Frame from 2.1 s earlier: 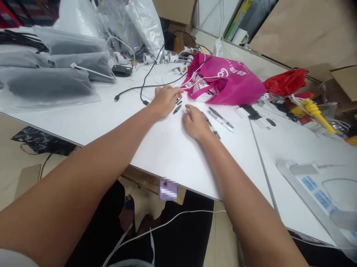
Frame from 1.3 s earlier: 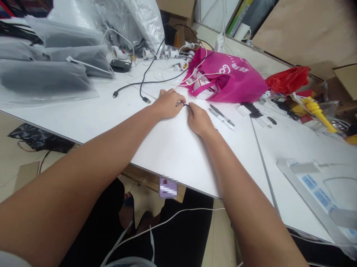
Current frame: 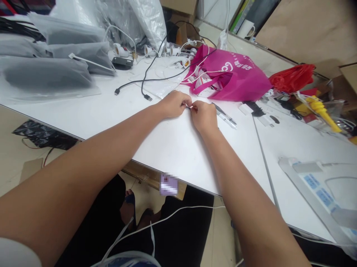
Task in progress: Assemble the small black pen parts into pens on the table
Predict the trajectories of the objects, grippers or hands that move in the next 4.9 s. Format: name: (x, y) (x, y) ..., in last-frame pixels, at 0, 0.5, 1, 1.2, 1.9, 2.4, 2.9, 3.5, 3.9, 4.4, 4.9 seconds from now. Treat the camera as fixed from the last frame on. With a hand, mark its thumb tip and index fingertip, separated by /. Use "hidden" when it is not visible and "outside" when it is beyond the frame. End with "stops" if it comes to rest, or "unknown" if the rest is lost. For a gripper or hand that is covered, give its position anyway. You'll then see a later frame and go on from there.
black pen tip section: (190, 107) (193, 110) (193, 113) (192, 110) (193, 106) (204, 95) (217, 95) (213, 96) (211, 96) (205, 101) (205, 97)
left hand: (184, 107)/(192, 107) (169, 85)/(172, 84) (171, 102)/(171, 102) (169, 102)/(169, 101) (187, 93)/(186, 93) (175, 54)/(172, 64) (182, 92)/(176, 99) (155, 87)/(154, 85) (181, 81)/(177, 86) (202, 95)/(201, 106) (203, 99)/(200, 108)
right hand: (195, 108)/(189, 108) (199, 111)/(192, 109) (197, 118)/(192, 113) (195, 117)/(191, 110) (192, 112)/(190, 106) (203, 96)/(201, 92) (219, 96)/(218, 89) (213, 99)/(212, 91) (212, 98)/(209, 92) (204, 101)/(197, 96) (203, 99)/(203, 93)

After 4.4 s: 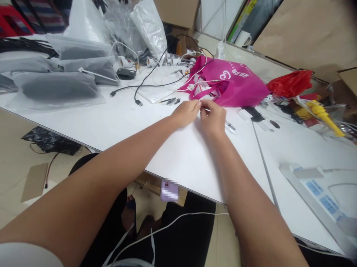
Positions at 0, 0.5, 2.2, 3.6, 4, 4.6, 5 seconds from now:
black pen tip section: (204, 108) (204, 104) hidden hidden hidden (216, 101) hidden
clear pen barrel: hidden hidden (176, 81) hidden (202, 105) (207, 104) (203, 104)
left hand: (202, 102)/(201, 112) (202, 106)/(200, 114) (173, 81)/(171, 86) (179, 101)/(178, 104) (201, 102)/(193, 104) (208, 96)/(194, 112) (208, 106)/(198, 112)
right hand: (203, 108)/(197, 104) (202, 106)/(202, 100) (198, 105)/(201, 103) (198, 101)/(198, 107) (205, 97)/(203, 105) (222, 92)/(216, 102) (202, 95)/(200, 105)

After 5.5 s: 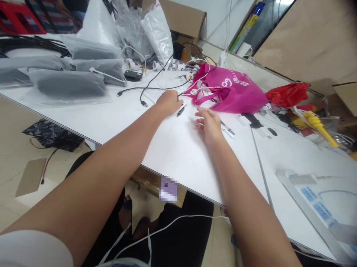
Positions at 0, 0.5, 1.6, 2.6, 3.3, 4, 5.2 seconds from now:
black pen cap: hidden (175, 94) (202, 103) hidden hidden hidden hidden
left hand: (182, 102)/(178, 102) (173, 105)/(172, 102) (206, 103)/(203, 111) (208, 113)/(200, 118) (207, 114)/(200, 118) (207, 115)/(199, 120) (206, 116)/(199, 122)
right hand: (197, 107)/(198, 110) (197, 108)/(198, 110) (231, 100)/(225, 109) (228, 99)/(225, 106) (229, 101)/(224, 106) (227, 100)/(221, 105) (228, 106)/(221, 108)

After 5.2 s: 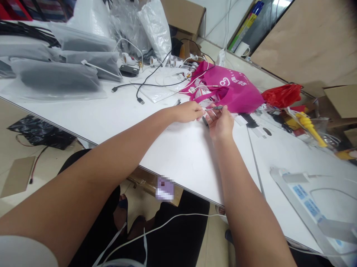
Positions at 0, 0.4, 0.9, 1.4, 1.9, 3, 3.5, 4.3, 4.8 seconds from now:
black pen tip section: (218, 108) (218, 108) (218, 108) (213, 107) (206, 108) (205, 110) (205, 110) (208, 112) (216, 116)
clear pen barrel: (209, 109) (209, 109) (209, 109) (204, 110) (199, 111) (200, 112) (200, 112) hidden hidden
left hand: (204, 115)/(197, 120) (204, 115)/(197, 121) (202, 115)/(197, 121) (204, 116)/(198, 121) (204, 115)/(199, 119) (206, 113)/(207, 107) (205, 114)/(207, 108) (215, 98)/(203, 116) (212, 128)/(220, 117)
right hand: (226, 105)/(219, 107) (225, 103)/(218, 107) (226, 100)/(219, 107) (219, 98)/(217, 105) (212, 100)/(212, 110) (211, 99)/(209, 112) (212, 99)/(208, 109) (210, 99)/(208, 108) (226, 101)/(220, 110)

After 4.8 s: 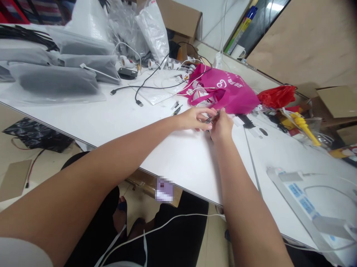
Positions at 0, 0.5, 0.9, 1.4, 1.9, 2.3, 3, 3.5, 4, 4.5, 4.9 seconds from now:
black pen tip section: (214, 118) (212, 119) (211, 119) hidden hidden hidden (207, 122) stops
left hand: (210, 129)/(217, 119) (215, 132)/(216, 126) (182, 90)/(180, 95) (176, 100)/(174, 100) (175, 104)/(174, 103) (176, 103)/(174, 101) (174, 103)/(173, 101) (175, 101)/(174, 100) (174, 100)/(176, 98) (174, 100)/(178, 102) (177, 101)/(178, 104)
right hand: (223, 103)/(217, 111) (215, 107)/(209, 112) (221, 112)/(217, 114) (190, 117)/(188, 113) (192, 117)/(189, 115) (192, 117)/(189, 115) (132, 225)/(143, 235) (167, 187)/(173, 180) (170, 189)/(172, 182) (170, 188)/(172, 182) (172, 186)/(174, 181)

